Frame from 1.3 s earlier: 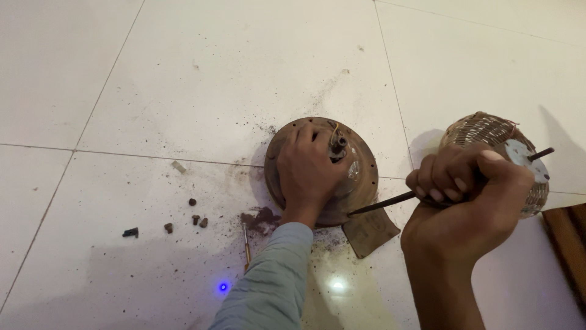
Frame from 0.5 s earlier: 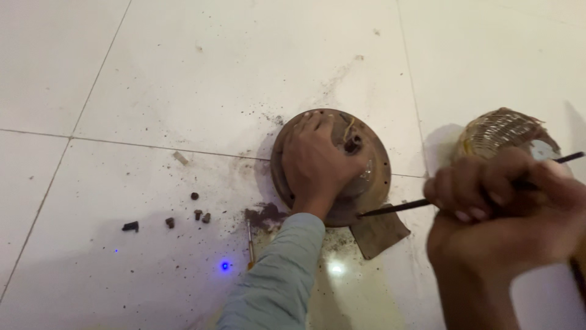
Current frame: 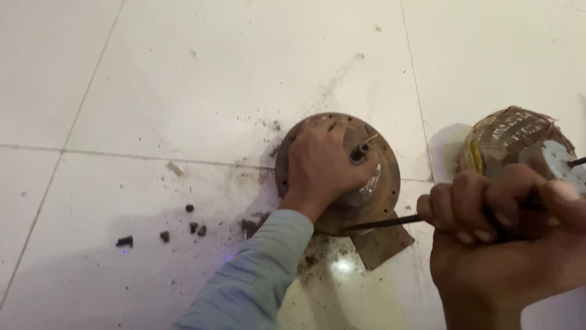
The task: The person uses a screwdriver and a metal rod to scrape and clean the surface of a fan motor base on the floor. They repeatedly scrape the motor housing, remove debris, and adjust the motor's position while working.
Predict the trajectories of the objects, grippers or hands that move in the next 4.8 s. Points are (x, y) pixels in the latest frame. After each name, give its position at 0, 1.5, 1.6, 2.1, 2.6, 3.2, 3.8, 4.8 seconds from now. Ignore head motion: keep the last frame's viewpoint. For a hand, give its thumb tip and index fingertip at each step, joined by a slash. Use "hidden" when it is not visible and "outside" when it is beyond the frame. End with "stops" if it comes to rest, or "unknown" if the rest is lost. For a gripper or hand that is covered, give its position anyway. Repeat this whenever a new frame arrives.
dark metal rod with loop handle: (440, 215) (481, 214) (483, 216) (478, 217) (496, 227) (485, 200) (447, 238) (376, 260)
small yellow-handled screwdriver: (248, 260) (248, 260) (248, 260) (248, 260) (248, 260) (248, 260) (248, 260) (345, 261)
left hand: (379, 155)/(344, 120) (360, 160)/(323, 118) (359, 162)/(323, 118) (359, 166)/(323, 121) (364, 165)/(321, 123) (360, 167)/(318, 125) (363, 170)/(323, 122) (340, 236)/(329, 249)
right hand: (559, 176)/(511, 224) (521, 159)/(468, 190) (539, 169)/(481, 196) (530, 190)/(473, 214) (580, 212)/(512, 235) (577, 189)/(521, 203) (513, 205)/(476, 220) (323, 256)/(325, 240)

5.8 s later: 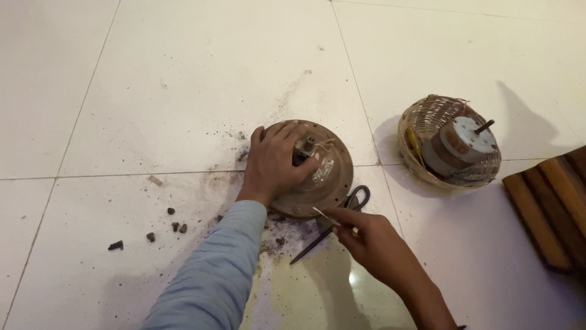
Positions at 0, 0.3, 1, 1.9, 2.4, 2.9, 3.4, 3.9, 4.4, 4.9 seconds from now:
small yellow-handled screwdriver: (341, 225) (326, 229) (327, 225) (321, 223) (320, 223) (320, 222) (317, 222) (317, 220) (318, 220) (311, 233)
left hand: (318, 158)/(304, 129) (319, 166)/(296, 133) (319, 164)/(274, 132) (318, 166)/(265, 136) stops
right hand: (336, 231)/(326, 211) (322, 235)/(308, 210) (329, 233)/(318, 215) (323, 230)/(313, 219) (326, 234)/(316, 218) (324, 231)/(312, 216) (322, 231)/(314, 220) (322, 231)/(313, 220) (321, 231)/(314, 222) (320, 236)/(312, 230)

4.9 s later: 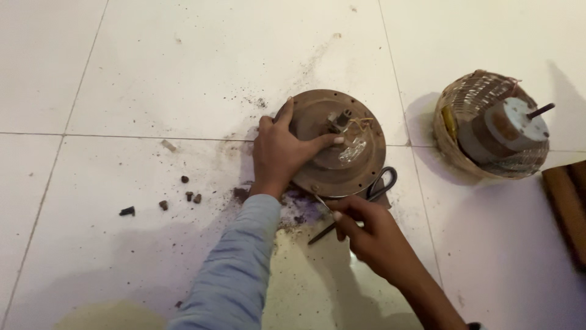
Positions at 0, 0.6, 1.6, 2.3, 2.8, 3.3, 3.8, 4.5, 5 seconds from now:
small yellow-handled screwdriver: (333, 215) (337, 209) (346, 210) (339, 202) (345, 207) (358, 210) (354, 209) (366, 237) (343, 200)
left hand: (341, 142)/(288, 104) (343, 142)/(289, 105) (343, 144)/(290, 105) (344, 142)/(291, 104) (344, 143)/(290, 103) (344, 143)/(291, 104) (346, 145)/(292, 103) (336, 143)/(286, 104) (300, 141)/(270, 117)
right hand: (337, 217)/(328, 209) (336, 213)/(329, 206) (346, 211)/(341, 210) (336, 202)/(332, 203) (344, 206)/(339, 207) (347, 207)/(345, 199) (341, 201)/(337, 192) (360, 230)/(362, 236) (345, 210)/(342, 195)

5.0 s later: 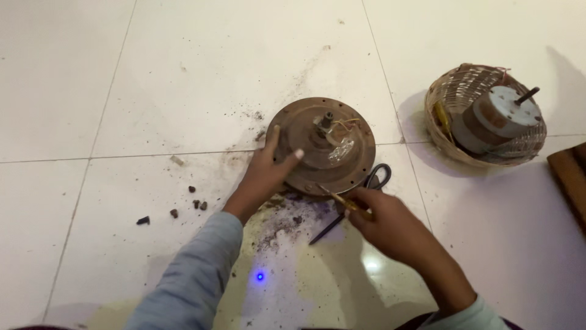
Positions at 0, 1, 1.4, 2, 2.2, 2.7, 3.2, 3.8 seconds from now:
small yellow-handled screwdriver: (346, 202) (349, 188) (344, 185) (362, 192) (343, 189) (352, 186) (387, 182) (375, 185)
left hand: (300, 148)/(272, 128) (283, 161)/(290, 169) (285, 160)/(291, 165) (282, 161)/(287, 163) (282, 161)/(289, 164) stops
right hand: (348, 211)/(346, 197) (349, 194)/(351, 187) (347, 193)/(348, 187) (350, 195)/(354, 188) (349, 195)/(354, 190) (370, 192)/(372, 184) (392, 192)/(402, 189) (375, 190)/(375, 185)

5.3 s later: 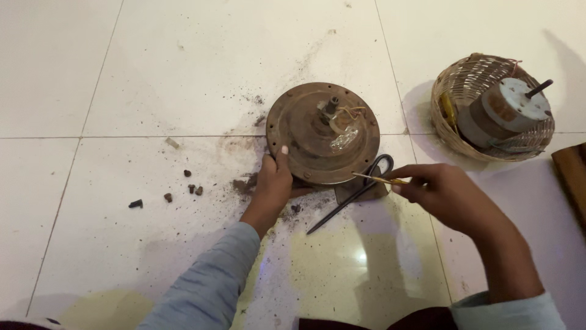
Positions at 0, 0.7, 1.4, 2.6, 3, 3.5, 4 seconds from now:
small yellow-handled screwdriver: (385, 181) (339, 199) (336, 197) (334, 205) (335, 206) (336, 199) (351, 211)
right hand: (392, 188)/(390, 180) (341, 210)/(338, 194) (336, 208)/(335, 195) (340, 202)/(329, 200) (343, 207)/(332, 203) (332, 208)/(334, 199) (349, 223)/(354, 206)

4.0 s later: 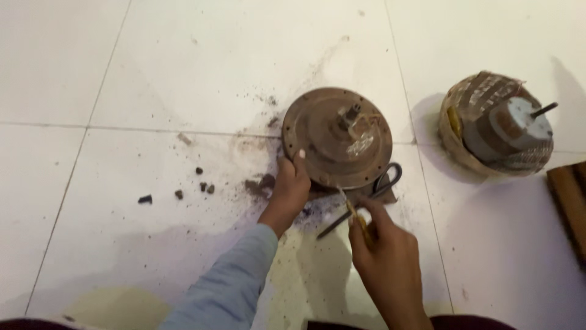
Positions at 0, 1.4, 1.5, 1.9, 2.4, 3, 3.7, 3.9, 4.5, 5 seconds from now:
round rusty fan motor housing: (337, 138) (339, 140) (339, 139) (341, 139) (342, 139) (345, 141) stops
small yellow-handled screwdriver: (355, 215) (340, 210) (335, 212) (335, 214) (348, 207) (342, 194) (338, 194) (340, 196) (355, 204) (347, 201)
left hand: (302, 152)/(300, 163) (303, 152)/(300, 163) (304, 153)/(302, 166) (303, 152)/(301, 160) (297, 145)/(292, 142) (303, 149)/(298, 148) (303, 147)/(297, 151) (303, 149)/(298, 151) (307, 147)/(299, 149) (306, 147)/(294, 144)
right hand: (353, 227)/(358, 211) (335, 225)/(340, 205) (333, 227)/(339, 205) (335, 220)/(338, 208) (348, 215)/(348, 205) (345, 206)/(344, 196) (337, 202)/(339, 198) (340, 206)/(341, 202) (356, 217)/(358, 208) (349, 210)/(350, 200)

